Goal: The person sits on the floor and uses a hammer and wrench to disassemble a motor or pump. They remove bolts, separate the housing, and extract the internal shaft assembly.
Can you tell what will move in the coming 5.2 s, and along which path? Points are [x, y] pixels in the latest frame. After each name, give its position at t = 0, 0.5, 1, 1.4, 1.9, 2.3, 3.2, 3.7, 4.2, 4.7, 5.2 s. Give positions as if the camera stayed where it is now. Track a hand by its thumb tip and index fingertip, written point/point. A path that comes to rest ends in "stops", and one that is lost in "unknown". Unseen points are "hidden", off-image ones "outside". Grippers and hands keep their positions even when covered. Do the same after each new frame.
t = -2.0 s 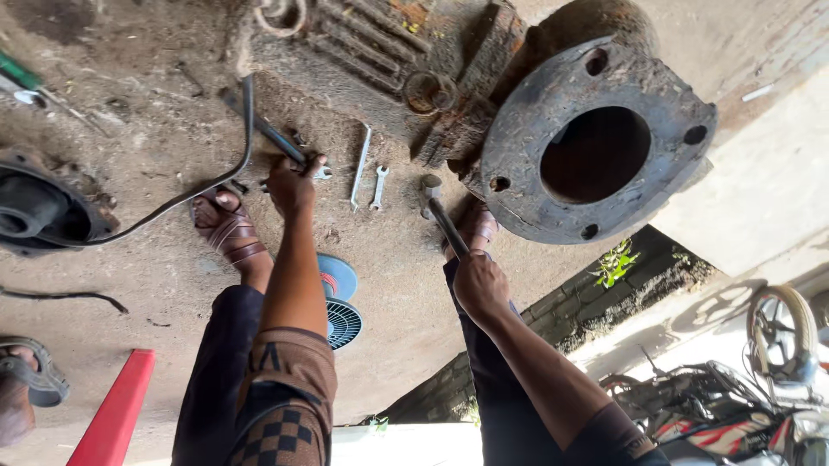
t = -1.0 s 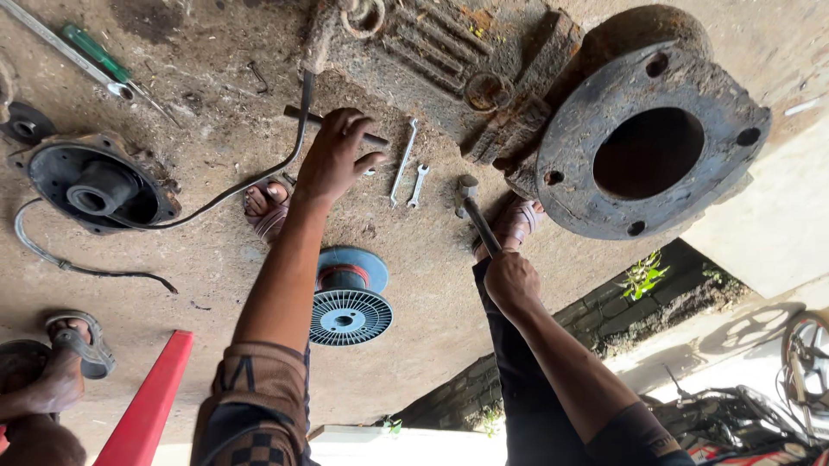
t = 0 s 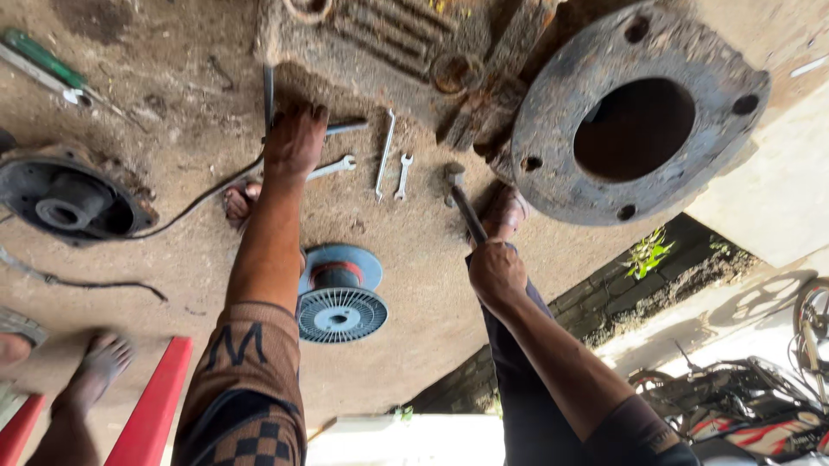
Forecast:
hammer with metal handle: [468, 215] [480, 222] [539, 428] outside hidden outside hidden outside hidden outside outside
steel chisel: [324, 131] [383, 253] outside [481, 455] [430, 406] [487, 326] [569, 302] [566, 312] [557, 313] [539, 360] [447, 464]
left hand: [310, 128]/[315, 108] [411, 279]/[379, 277] outside [478, 411]/[492, 462] [398, 366]/[458, 385] [471, 279]/[534, 317] [543, 260]/[592, 291] [528, 274]/[570, 283] [517, 286]/[567, 285] [497, 338]/[549, 328] [411, 450]/[451, 459]
right hand: [479, 243]/[492, 256] [490, 256]/[496, 257] outside outside unknown

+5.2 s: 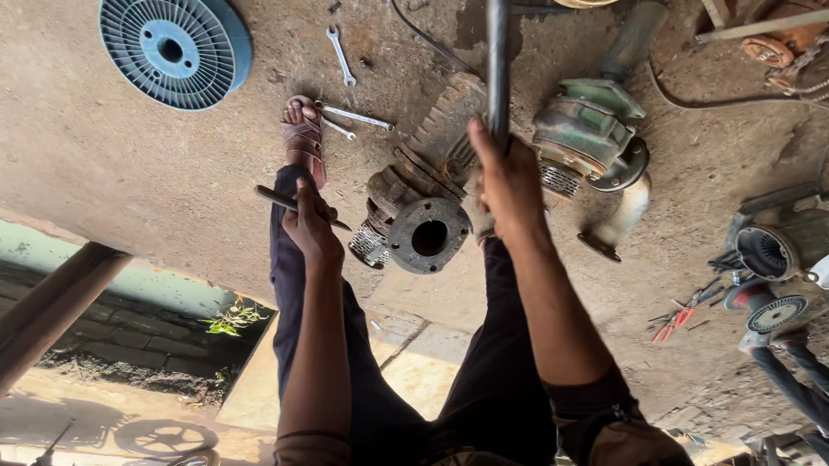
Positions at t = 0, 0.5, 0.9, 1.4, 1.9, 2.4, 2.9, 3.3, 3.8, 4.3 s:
hammer with metal handle: [497, 65] [348, 204] [246, 34] [349, 100] [334, 111] outside hidden hidden hidden hidden
steel chisel: [302, 207] [196, 223] [184, 216] [197, 218] [208, 207] [224, 198] [242, 1] hidden hidden hidden
left hand: [299, 181]/[310, 209] [193, 202]/[216, 222] [168, 191]/[191, 211] [182, 194]/[203, 213] [194, 187]/[215, 208] [216, 173]/[232, 192] [210, 156]/[250, 139] [287, 145]/[313, 150] [384, 179]/[385, 180] [438, 236]/[411, 203]
right hand: [476, 125]/[475, 156] [353, 198]/[374, 216] [273, 98]/[305, 113] [366, 150]/[378, 151] [346, 162]/[352, 144] [256, 54]/[267, 20] [401, 209]/[408, 213] [447, 272]/[449, 279] [450, 242]/[465, 236] [440, 249]/[446, 243]

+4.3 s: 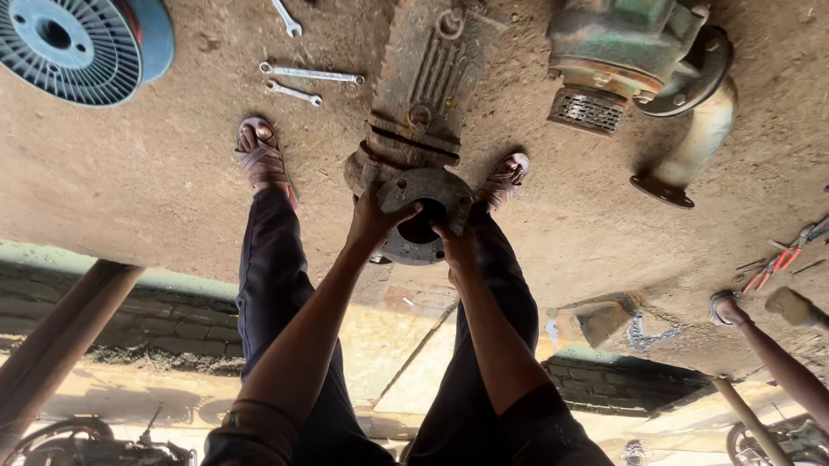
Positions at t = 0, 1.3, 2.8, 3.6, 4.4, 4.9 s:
rusty flanged pump casing with rotor: [408, 201] [413, 204] [415, 227] [389, 224] stops
rusty ribbed motor housing: [431, 75] [432, 78] [437, 98] [428, 92] [427, 89] [432, 77]
left hand: [422, 217]/[386, 177] [440, 181]/[406, 184] [356, 250]/[382, 245] [360, 246]/[393, 249] [365, 272]/[401, 255] [332, 261]/[359, 248]
right hand: [436, 228]/[447, 217] [430, 237]/[439, 230] [438, 240]/[459, 232] [424, 225]/[433, 184] [427, 230]/[434, 182] [420, 221]/[433, 175]

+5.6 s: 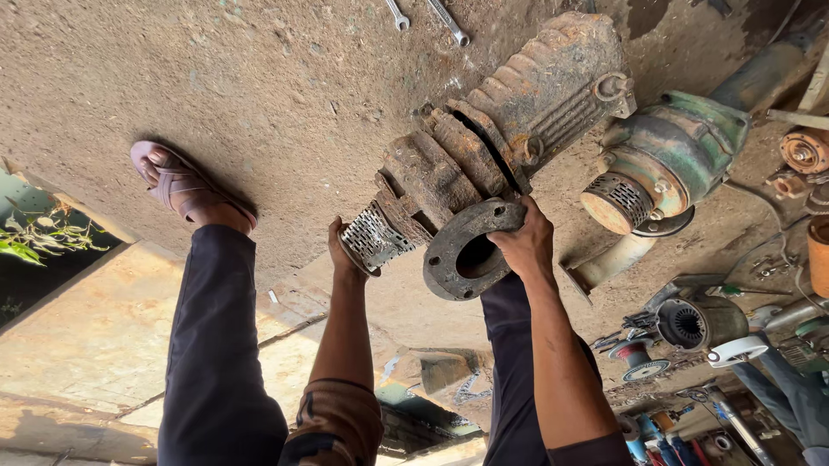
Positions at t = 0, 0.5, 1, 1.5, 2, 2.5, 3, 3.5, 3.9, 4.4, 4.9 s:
rusty flanged pump casing with rotor: [447, 211] [443, 209] [433, 191] [434, 199] [465, 207] [479, 198] [465, 186] [461, 186] [446, 196] [414, 229] [402, 199]
rusty ribbed motor housing: [547, 91] [543, 91] [554, 85] [556, 98] [583, 107] [594, 102] [549, 91] [543, 97] [545, 104] [525, 151] [519, 118]
left hand: [334, 220]/[355, 226] [328, 225]/[351, 223] [299, 186]/[338, 187] [289, 167]/[304, 162] [520, 156]/[493, 151] [508, 154]/[480, 164] [512, 153]/[479, 165] [526, 160]/[489, 173] [509, 164]/[477, 178] [452, 188]/[433, 203] [452, 182]/[423, 190]
right hand: [490, 237]/[514, 205] [492, 230]/[514, 198] [478, 219]/[514, 186] [472, 217]/[511, 185] [488, 232]/[512, 205] [568, 187]/[580, 172] [595, 85]/[627, 82] [604, 63]/[606, 84] [591, 67]/[614, 89] [569, 105]/[601, 121] [566, 103]/[600, 108]

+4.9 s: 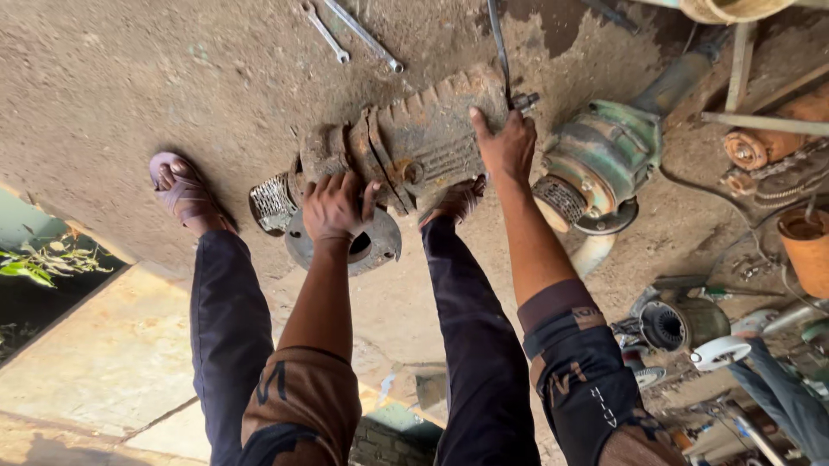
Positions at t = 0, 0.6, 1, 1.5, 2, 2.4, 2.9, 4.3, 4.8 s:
rusty flanged pump casing with rotor: [333, 201] [345, 197] [347, 192] [339, 195] [349, 189] [336, 183] [333, 176] [424, 171] [424, 171]
left hand: [373, 184]/[354, 193] [377, 185]/[356, 191] [377, 184]/[358, 191] [380, 188]/[360, 193] [374, 182]/[357, 184] [368, 180]/[356, 188] [360, 173]/[350, 168] [451, 36]/[443, 73] [426, 63]/[414, 100]
right hand: [474, 117]/[511, 121] [484, 138]/[522, 140] [402, 216]/[423, 217] [373, 233]/[392, 231] [367, 228]/[395, 214] [370, 230]/[391, 217] [364, 227]/[379, 213] [493, 172]/[460, 155] [462, 179]/[432, 163]

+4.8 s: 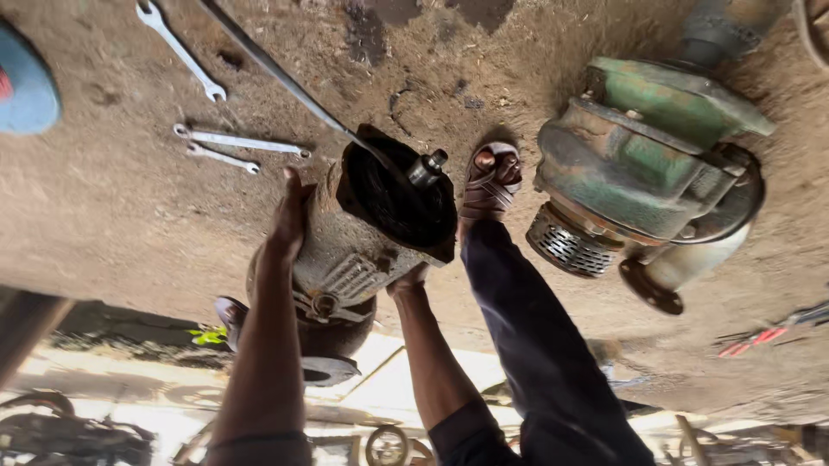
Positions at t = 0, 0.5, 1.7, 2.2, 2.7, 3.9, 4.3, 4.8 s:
rusty flanged pump casing with rotor: [315, 324] [315, 324] [279, 333] [287, 332] [247, 356] [261, 352] [275, 339] [273, 351]
rusty ribbed motor housing: [369, 227] [421, 162] [451, 113] [451, 113] [451, 113] [452, 118] [445, 122] [452, 119]
left hand: [286, 172]/[327, 184] [325, 106]/[338, 103] [256, 368]/[254, 354] [218, 335]/[256, 336] [219, 342]/[256, 353] [261, 344]/[264, 358] [235, 323]/[252, 324] [344, 171]/[374, 183]
right hand: [432, 235]/[399, 219] [492, 187]/[463, 166] [422, 325]/[452, 308] [373, 350]/[390, 332] [345, 367]/[360, 354] [475, 211]/[424, 229] [451, 221]/[426, 247] [444, 238]/[425, 223]

